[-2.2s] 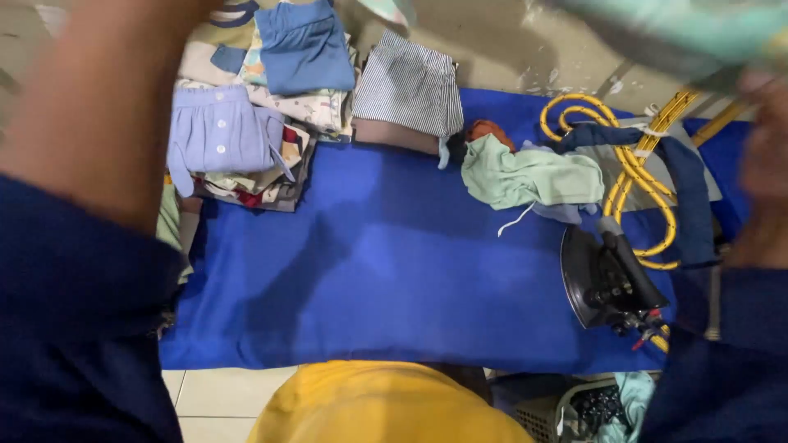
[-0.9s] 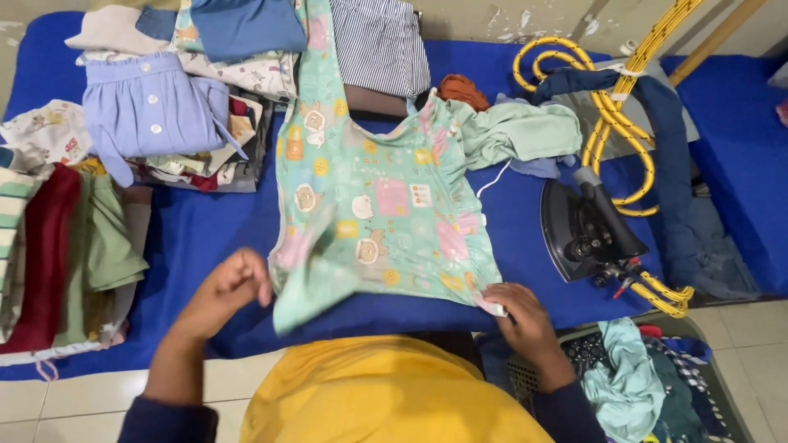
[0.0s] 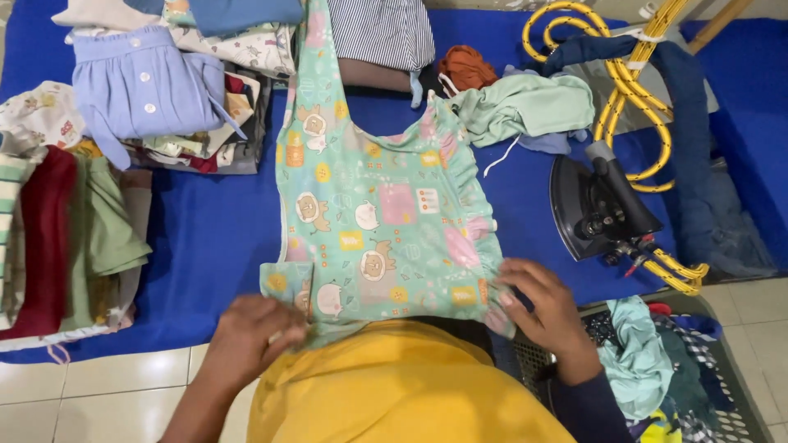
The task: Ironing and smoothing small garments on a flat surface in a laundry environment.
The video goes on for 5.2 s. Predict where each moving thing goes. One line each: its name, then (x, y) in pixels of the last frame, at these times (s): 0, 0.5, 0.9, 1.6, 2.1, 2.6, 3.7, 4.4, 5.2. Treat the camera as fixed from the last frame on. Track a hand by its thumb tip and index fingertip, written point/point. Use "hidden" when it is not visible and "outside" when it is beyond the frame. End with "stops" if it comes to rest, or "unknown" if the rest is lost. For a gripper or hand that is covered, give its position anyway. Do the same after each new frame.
black steam iron with yellow hose: (600, 207) (600, 207) (600, 207) (600, 207) (592, 211) (494, 206) (405, 216) (434, 266) (615, 214)
left hand: (304, 334)/(303, 328) (288, 332)/(293, 282) (335, 183)/(321, 148) (332, 175)/(313, 140) (312, 267)/(309, 226) (296, 316)/(283, 281) (287, 313)/(288, 304) (290, 317)/(285, 306) (293, 356)/(293, 342)
right hand: (506, 296)/(495, 280) (464, 281)/(469, 248) (428, 161)/(441, 130) (448, 251)/(460, 208) (591, 178)/(622, 169) (483, 183)/(482, 171) (373, 205)/(385, 190) (410, 268)/(407, 245) (488, 314)/(487, 285)

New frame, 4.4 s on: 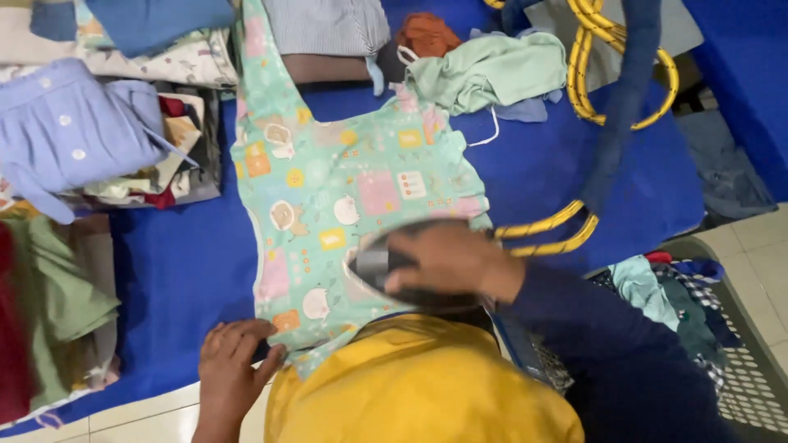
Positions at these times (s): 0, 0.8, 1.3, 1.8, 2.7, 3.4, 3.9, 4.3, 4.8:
mint patterned long-sleeve child's shirt: (357, 215) (357, 214) (356, 198) (358, 182) (359, 224) (342, 234) (332, 233) (324, 230) (311, 222)
black steam iron with yellow hose: (419, 265) (601, 178) stops
left hand: (278, 342)/(271, 332) (292, 376)/(291, 359) (180, 266)/(195, 221) (268, 246)/(258, 227) (260, 349)/(269, 335) (298, 324)/(268, 284) (303, 307)/(295, 278) (303, 308)/(301, 274) (307, 306)/(300, 281)
right hand: (385, 284)/(383, 253) (481, 306)/(474, 277) (491, 244)/(486, 224) (486, 227)/(496, 185) (502, 265)/(485, 248) (436, 247)/(432, 208) (247, 164)/(234, 137) (248, 159)/(239, 152) (360, 255)/(339, 262)

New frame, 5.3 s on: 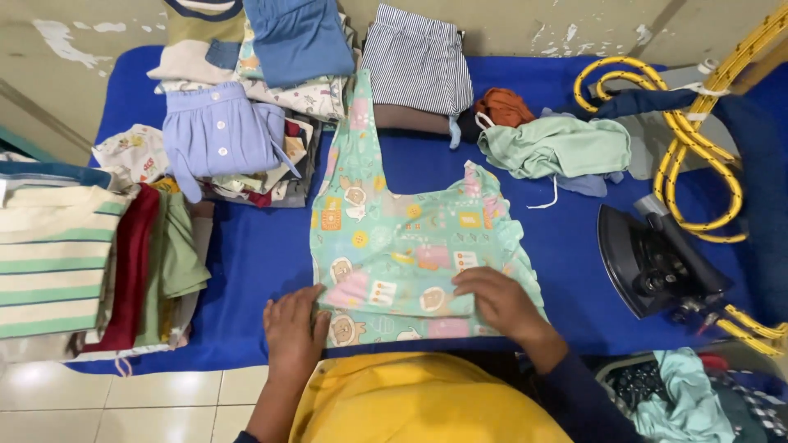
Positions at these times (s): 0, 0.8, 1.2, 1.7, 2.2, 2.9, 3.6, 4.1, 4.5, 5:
mint patterned long-sleeve child's shirt: (412, 258) (422, 252) (414, 262) (415, 257) (415, 257) (414, 263) (408, 284) (403, 282) (412, 289) (413, 282)
left hand: (324, 312)/(320, 289) (382, 294)/(383, 275) (393, 318)/(386, 277) (397, 320)/(392, 274) (374, 284)/(369, 240) (332, 199)/(322, 197) (310, 277)/(310, 278) (311, 282)/(312, 274) (299, 265)/(307, 243) (305, 247)/(308, 238)
right hand: (485, 293)/(457, 294) (424, 273)/(416, 268) (392, 240)/(401, 241) (425, 288)/(432, 242) (467, 251)/(469, 209) (491, 196)/(497, 177) (461, 233)/(457, 221) (360, 193)/(362, 180) (437, 324)/(420, 299) (480, 255)/(485, 226)

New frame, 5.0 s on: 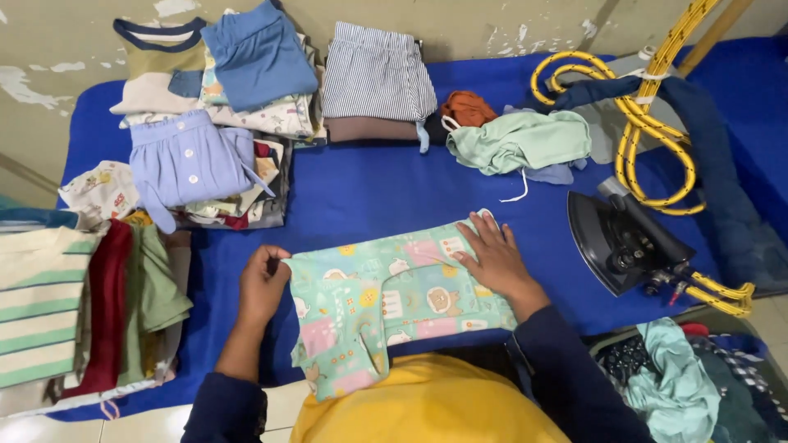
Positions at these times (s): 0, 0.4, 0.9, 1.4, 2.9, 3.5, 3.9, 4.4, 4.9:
mint patterned long-sleeve child's shirt: (394, 289) (393, 292) (410, 292) (407, 287) (403, 295) stops
black steam iron with yellow hose: (623, 240) (623, 240) (623, 240) (623, 240) (618, 241) (450, 282) (418, 280) (584, 249) (588, 247)
left hand: (284, 267)/(286, 257) (270, 262)/(271, 257) (325, 289)/(318, 251) (345, 267)/(338, 289) (290, 313)/(248, 269) (274, 317)/(253, 292) (323, 309)/(318, 283) (411, 317)/(396, 271) (432, 300)/(420, 255)
right hand: (456, 256)/(458, 226) (456, 255)/(458, 227) (346, 371)/(337, 344) (425, 291)/(433, 262) (622, 205)/(644, 194) (428, 287)/(440, 259) (381, 274)/(400, 246) (569, 212)/(595, 203) (447, 257)/(464, 236)

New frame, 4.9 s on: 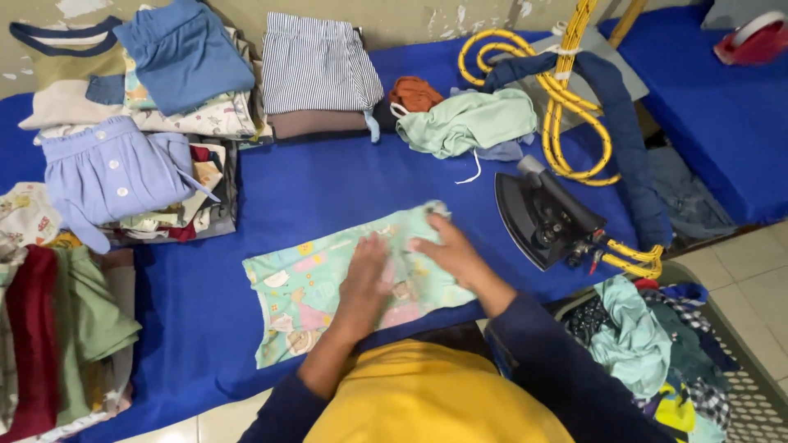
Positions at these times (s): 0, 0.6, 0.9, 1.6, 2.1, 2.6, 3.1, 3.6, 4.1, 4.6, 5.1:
mint patterned long-sleeve child's shirt: (363, 283) (296, 289) (296, 302) (296, 302) (296, 302) (296, 302) (296, 302) (314, 290) (343, 177) (368, 270) (359, 269)
black steam iron with yellow hose: (545, 218) (545, 218) (545, 218) (542, 219) (457, 256) (298, 290) (411, 282) (522, 223) (522, 223) (518, 226) (426, 252)
left hand: (398, 285)/(383, 242) (226, 296)/(233, 268) (265, 296)/(218, 257) (248, 349)/(228, 314) (214, 364)/(211, 344) (199, 399)/(198, 379) (310, 253)/(317, 236) (342, 236)/(337, 230) (297, 207)/(295, 197) (311, 326)/(315, 310) (320, 320)/(310, 327)
right hand: (411, 241)/(427, 218) (323, 312)/(312, 268) (315, 329)/(300, 275) (540, 181)/(565, 176) (442, 249)/(452, 233) (255, 315)/(266, 279) (382, 285)/(404, 252) (384, 298)/(384, 281) (406, 225)/(400, 213) (511, 197)/(535, 192) (419, 230)/(429, 226)

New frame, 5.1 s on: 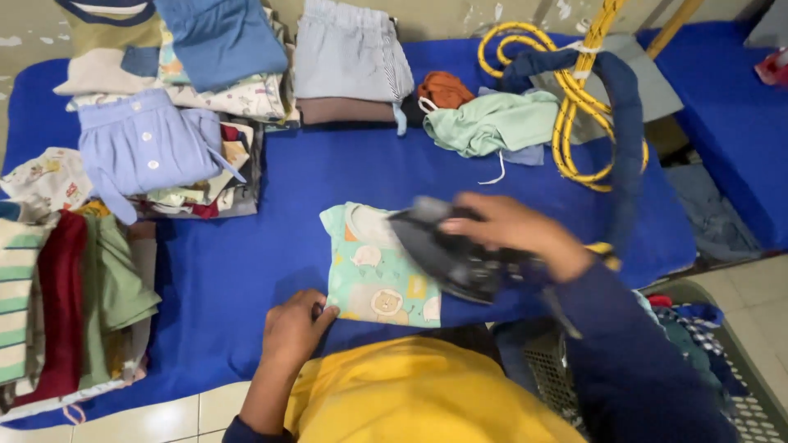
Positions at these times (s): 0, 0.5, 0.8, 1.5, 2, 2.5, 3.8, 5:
mint patterned long-sleeve child's shirt: (382, 268) (382, 268) (391, 262) (426, 220) (364, 6) (375, 6) (346, 27) (339, 40)
black steam iron with yellow hose: (449, 250) (404, 277) (503, 269) (588, 235) (590, 228) (582, 227) (578, 229) (587, 218)
left hand: (333, 308)/(323, 313) (319, 280)/(319, 281) (346, 260)/(336, 254) (379, 248)/(386, 214) (303, 40)/(277, 0) (372, 80)/(361, 50) (338, 61)/(324, 64) (325, 268)/(326, 257)
right hand: (445, 227)/(454, 224) (383, 274)/(388, 253) (494, 245)/(501, 232) (592, 196)/(597, 196) (594, 195)/(596, 200) (589, 198)/(593, 203) (588, 200)/(588, 213) (474, 164)/(475, 149)

